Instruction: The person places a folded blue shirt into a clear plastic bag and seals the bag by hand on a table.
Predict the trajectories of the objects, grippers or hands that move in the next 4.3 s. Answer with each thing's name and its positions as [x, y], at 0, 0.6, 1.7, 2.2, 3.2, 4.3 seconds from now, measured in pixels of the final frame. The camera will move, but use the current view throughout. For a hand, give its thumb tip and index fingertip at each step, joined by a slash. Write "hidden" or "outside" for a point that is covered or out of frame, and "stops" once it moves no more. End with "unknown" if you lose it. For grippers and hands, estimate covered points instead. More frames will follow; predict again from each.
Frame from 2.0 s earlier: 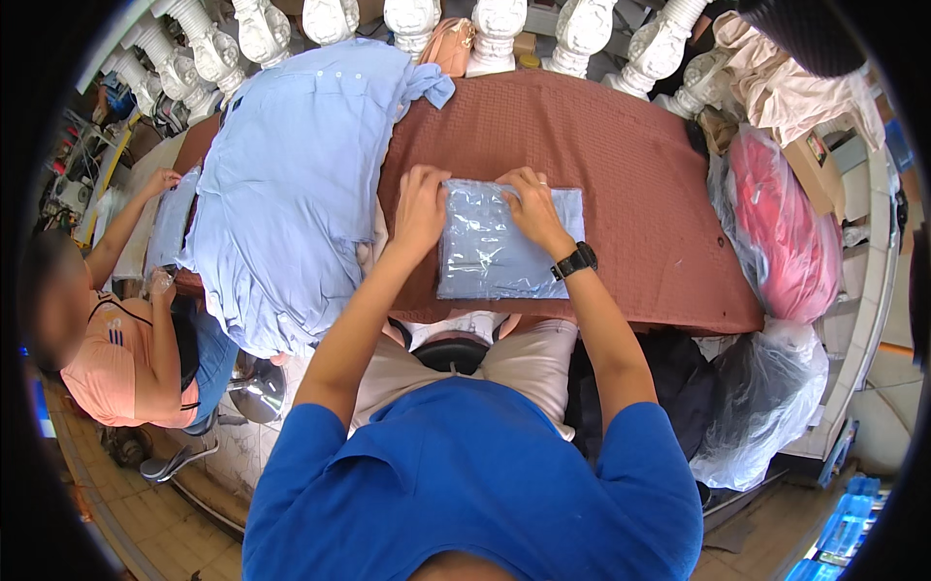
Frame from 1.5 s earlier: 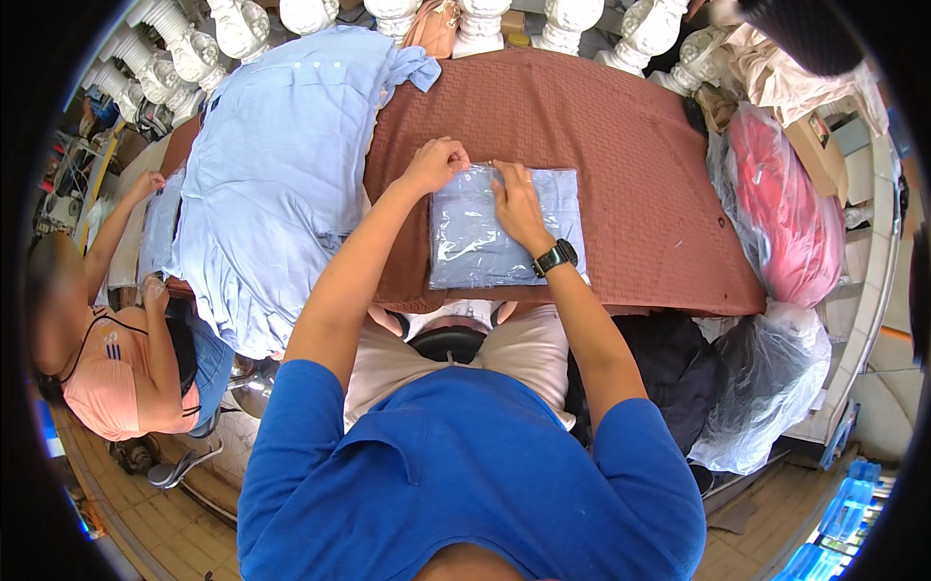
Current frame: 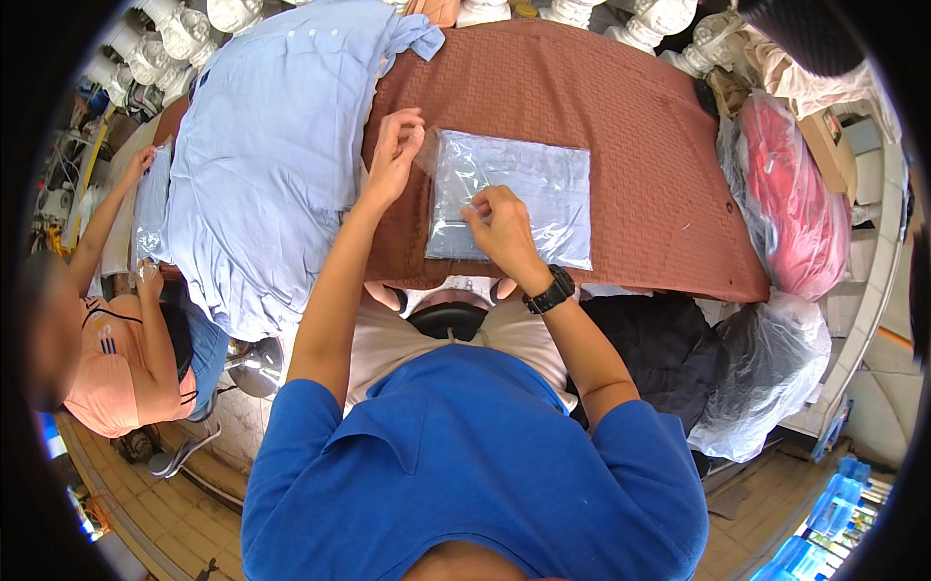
folded light blue shirt with tag: [511, 199] [511, 198] [527, 112] [480, 185] [482, 188] [488, 189]
clear plastic bag: [503, 199] [506, 199] [532, 104] [493, 195] [497, 201] [504, 203]
left hand: [422, 126]/[421, 125] [474, 195]/[463, 206] [610, 41]/[614, 50] [600, 251]/[591, 247] [599, 275]/[595, 267] [440, 195]/[428, 156]
right hand: [466, 209]/[477, 204] [501, 211]/[504, 192] [541, 117]/[528, 98] [574, 239]/[557, 224] [552, 241]/[553, 212] [508, 233]/[507, 199]

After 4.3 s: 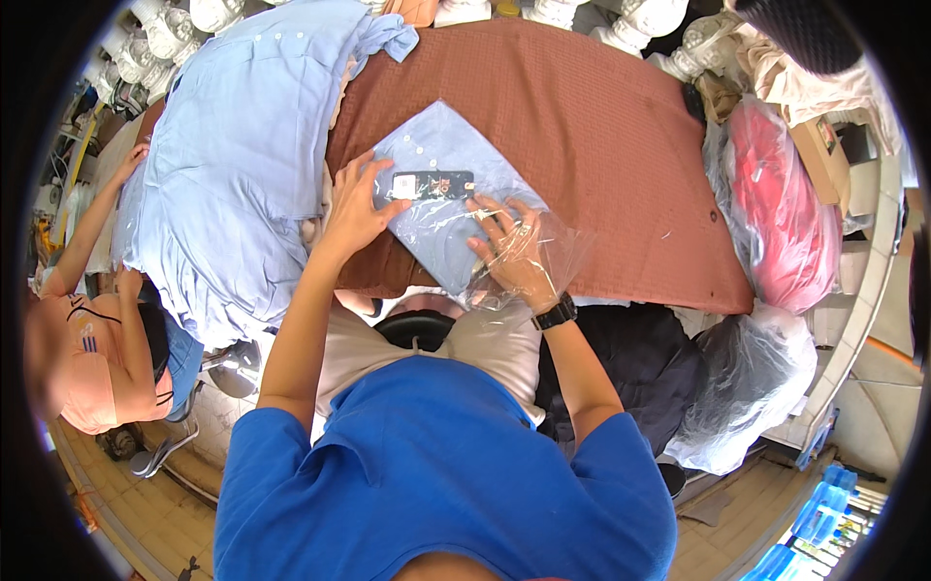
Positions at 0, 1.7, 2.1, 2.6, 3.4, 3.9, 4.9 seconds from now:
left hand: [403, 202]/[391, 162] [472, 236]/[465, 229] [479, 239]/[470, 232] [479, 234]/[476, 229] [396, 120]/[385, 122] [407, 120]/[411, 138] [504, 217]/[515, 190]
right hand: [471, 242]/[471, 206] [499, 237]/[502, 225] [495, 241]/[517, 218] [499, 236]/[498, 234] [502, 233]/[495, 237] [507, 237]/[504, 239] [517, 239]/[527, 226]

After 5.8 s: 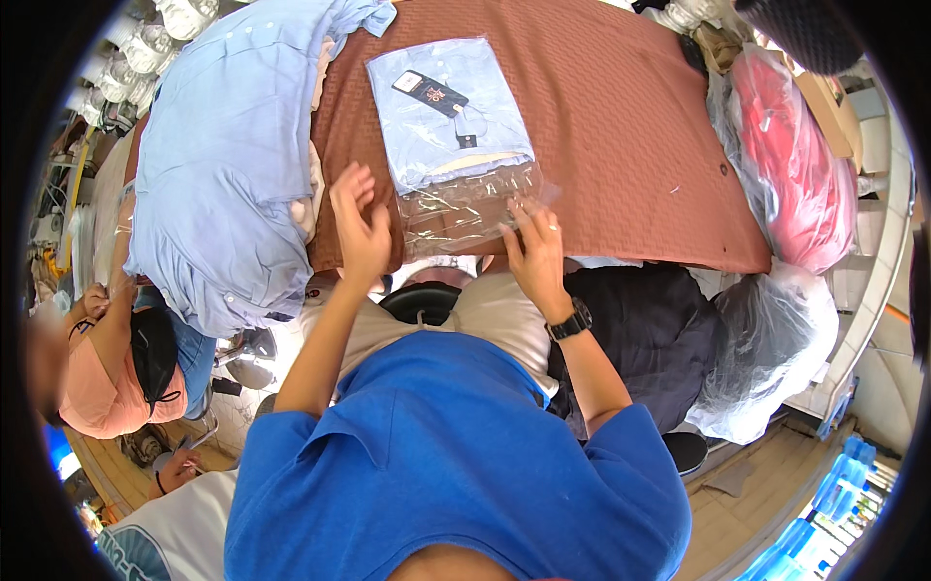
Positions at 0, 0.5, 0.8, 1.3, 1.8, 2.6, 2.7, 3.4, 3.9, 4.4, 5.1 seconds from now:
left hand: [389, 203]/[373, 172] [412, 211]/[409, 202] [418, 203]/[412, 185] [417, 186]/[416, 175] [416, 185]/[415, 178] [414, 183]/[416, 175] [414, 182]/[416, 175] [385, 245]/[394, 238] [393, 175]/[378, 179] [406, 170]/[403, 184] [404, 198]/[394, 190]
right hand: [506, 227]/[513, 202] [525, 184]/[527, 167] [529, 180]/[534, 160] [533, 159]/[531, 143] [534, 157]/[528, 147] [524, 168]/[518, 162] [523, 171]/[518, 166] [545, 232]/[533, 221] [534, 158]/[543, 164] [519, 165]/[531, 168] [522, 190]/[533, 180]

